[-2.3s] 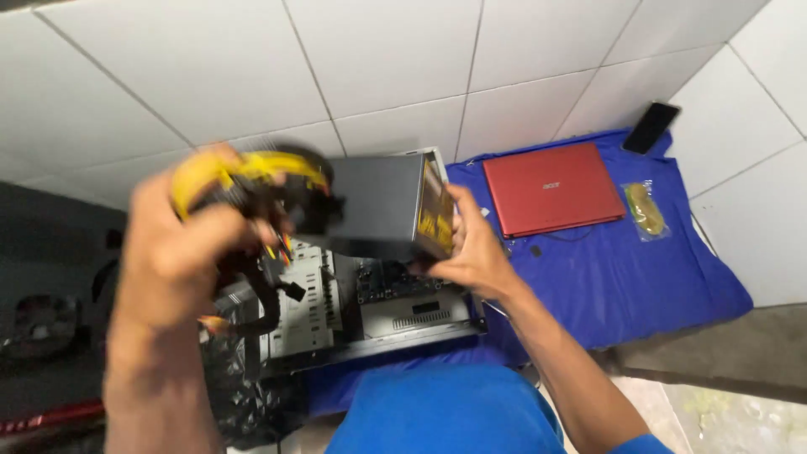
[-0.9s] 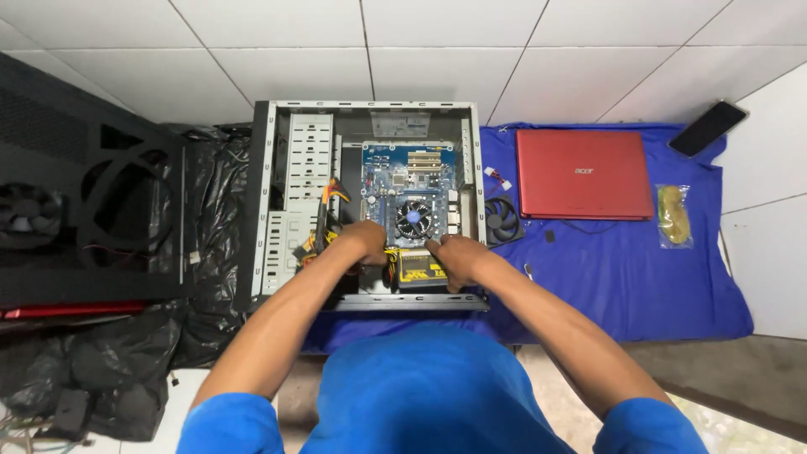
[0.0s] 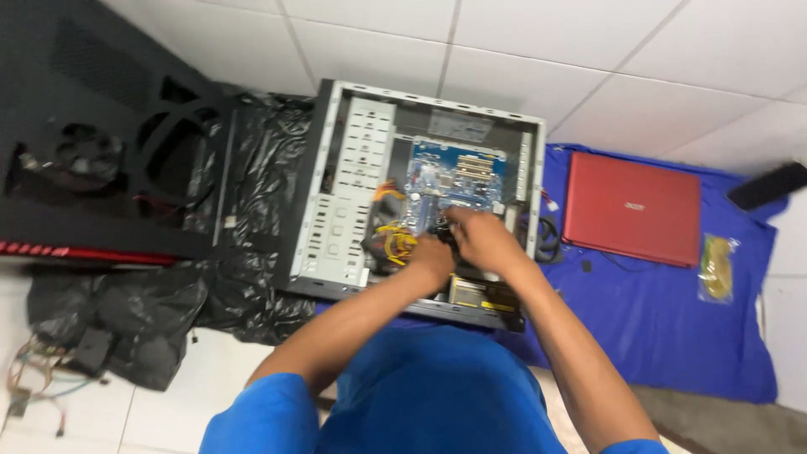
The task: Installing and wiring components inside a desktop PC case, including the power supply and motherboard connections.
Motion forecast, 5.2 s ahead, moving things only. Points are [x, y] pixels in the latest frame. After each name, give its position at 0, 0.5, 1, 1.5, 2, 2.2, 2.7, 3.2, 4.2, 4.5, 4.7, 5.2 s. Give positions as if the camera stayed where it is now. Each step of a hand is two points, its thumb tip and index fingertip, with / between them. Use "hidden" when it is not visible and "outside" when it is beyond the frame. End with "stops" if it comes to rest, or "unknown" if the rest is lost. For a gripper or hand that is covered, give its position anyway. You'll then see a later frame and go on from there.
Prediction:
yellow and black power cable bundle: [396, 242] [398, 248] [437, 249] [379, 265] [384, 262] [384, 263] [390, 262] [410, 280] [422, 301] [417, 295] stops
thin front-panel connector wires: hidden hidden [372, 228] hidden hidden hidden [397, 206] [395, 190] [388, 193] [387, 213] [392, 200] [386, 203]
left hand: [444, 264]/[443, 260] [440, 286]/[445, 287] [350, 233]/[321, 217] [409, 197]/[424, 177] [413, 193]/[412, 190] [415, 188]/[413, 191] [439, 277]/[449, 268] [434, 288]/[443, 273] [414, 286]/[406, 288] [404, 268]/[381, 241] [403, 273]/[393, 273] [401, 269]/[391, 271]
right hand: [453, 234]/[447, 225] [387, 215]/[388, 210] [443, 205]/[442, 211] [367, 261]/[380, 254] [390, 273]/[396, 279] [393, 267]/[395, 272] [417, 202]/[410, 201] [398, 185]/[395, 192] [387, 183]/[389, 171] [386, 215]/[384, 217] [397, 194]/[393, 199] [390, 204]/[389, 207]

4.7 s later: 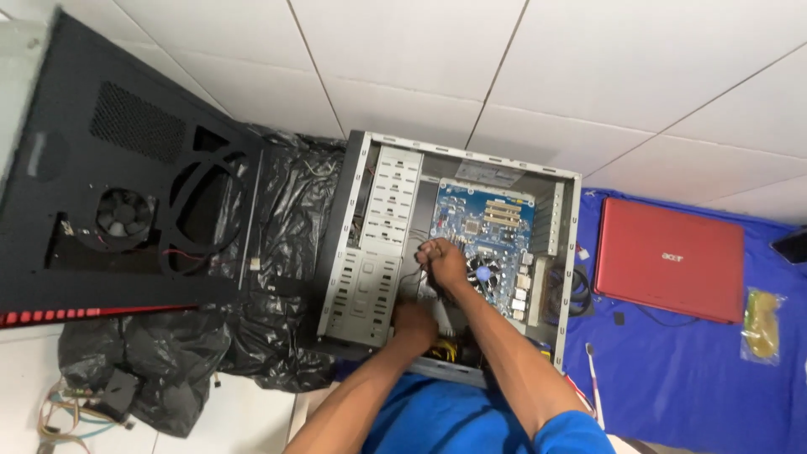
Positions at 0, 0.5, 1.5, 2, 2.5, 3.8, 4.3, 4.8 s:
thin front-panel connector wires: [420, 256] [414, 261] [413, 283] [431, 228] [448, 265] [449, 300] [448, 288] [455, 274]
left hand: [428, 324]/[417, 322] [425, 321]/[415, 322] [433, 330]/[421, 334] [428, 335]/[414, 341] [434, 316]/[426, 309] [439, 291]/[449, 293] [454, 270]/[464, 277] [461, 256]/[462, 255]
right hand: [423, 246]/[419, 250] [416, 257]/[415, 258] [423, 306]/[416, 300] [440, 223]/[437, 222] [456, 249]/[444, 256] [477, 295]/[469, 284] [463, 294]/[459, 289] [467, 285]/[463, 274]

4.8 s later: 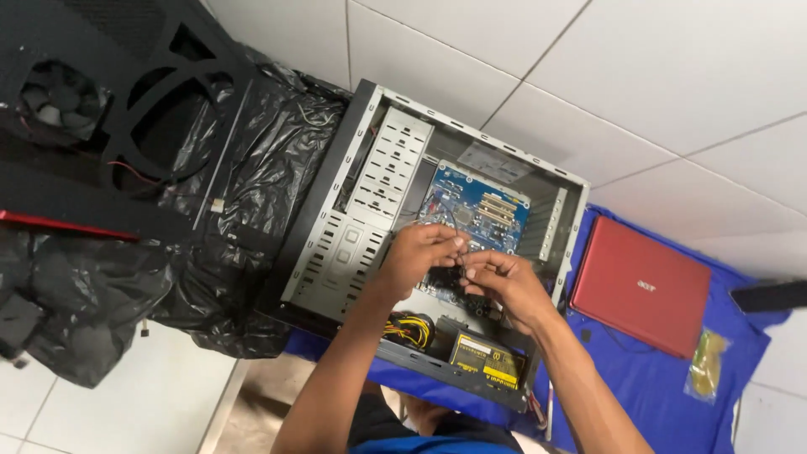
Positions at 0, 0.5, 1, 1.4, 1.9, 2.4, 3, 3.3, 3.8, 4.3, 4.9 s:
thin front-panel connector wires: [462, 255] [452, 234] [443, 192] [467, 204] [459, 203] [468, 227] [451, 198] [449, 196] [444, 196] stops
left hand: [466, 239]/[465, 238] [419, 224]/[426, 223] [401, 200]/[405, 194] [442, 245]/[438, 241] [424, 204]/[422, 200] [421, 222]/[423, 226] [418, 240]/[422, 249] [417, 245]/[420, 252] [418, 247]/[418, 252] stops
right hand: [465, 271]/[460, 259] [493, 241]/[483, 243] [478, 185]/[472, 178] [480, 182]/[480, 174] [469, 201]/[466, 201] [503, 228]/[493, 229] [440, 183]/[440, 178] [434, 183]/[435, 178] [433, 187]/[435, 183] [434, 198]/[433, 189] [435, 188]/[437, 183]

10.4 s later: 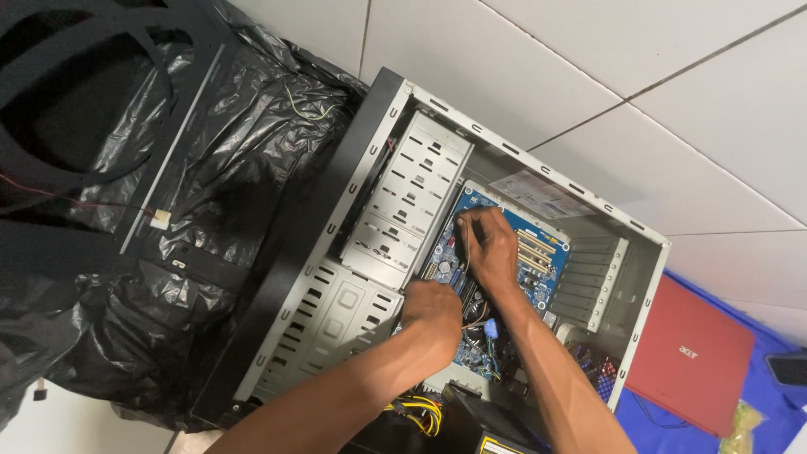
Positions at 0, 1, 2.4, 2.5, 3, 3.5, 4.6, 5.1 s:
thin front-panel connector wires: [467, 246] [481, 294] [489, 259] [482, 258] [474, 251] [467, 250] [466, 340] [490, 326]
left hand: [432, 322]/[435, 322] [438, 308]/[437, 311] [434, 287]/[437, 297] [433, 285]/[437, 295] [436, 287]/[440, 295] [438, 292]/[440, 297] [423, 293]/[424, 264] [426, 292]/[427, 265]
right hand: [459, 220]/[462, 222] [506, 290]/[486, 278] [476, 237]/[477, 227] [470, 236]/[478, 222] [462, 233]/[478, 224] [461, 225]/[472, 223] [474, 371]/[461, 351] [501, 360]/[482, 352]

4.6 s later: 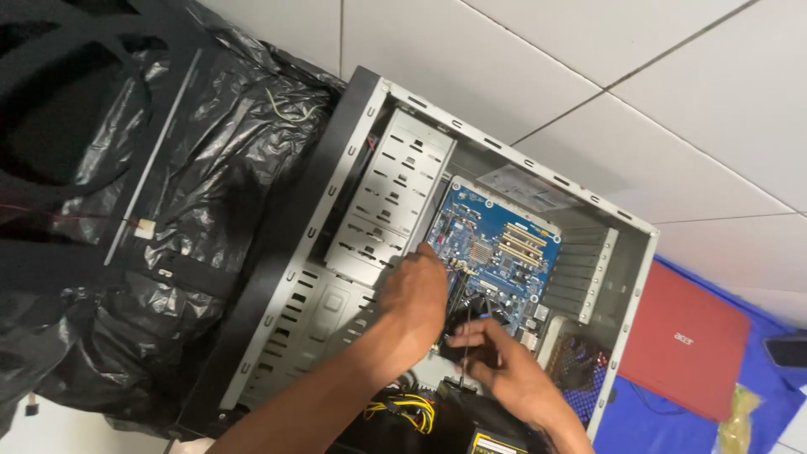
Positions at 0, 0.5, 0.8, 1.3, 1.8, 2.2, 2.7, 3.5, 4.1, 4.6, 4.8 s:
thin front-panel connector wires: [459, 338] [483, 323] [467, 290] [464, 250] stops
left hand: [414, 292]/[415, 263] [417, 291]/[417, 264] [419, 293]/[420, 258] [424, 280]/[424, 272] stops
right hand: [468, 369]/[455, 349] [495, 357]/[475, 349] [474, 297]/[474, 305] [453, 225]/[461, 228] [449, 223]/[458, 230] [446, 226]/[454, 237] [468, 251]/[479, 242] [440, 229]/[452, 228] [450, 223]/[457, 230] [442, 222]/[450, 228] [442, 224]/[450, 227]

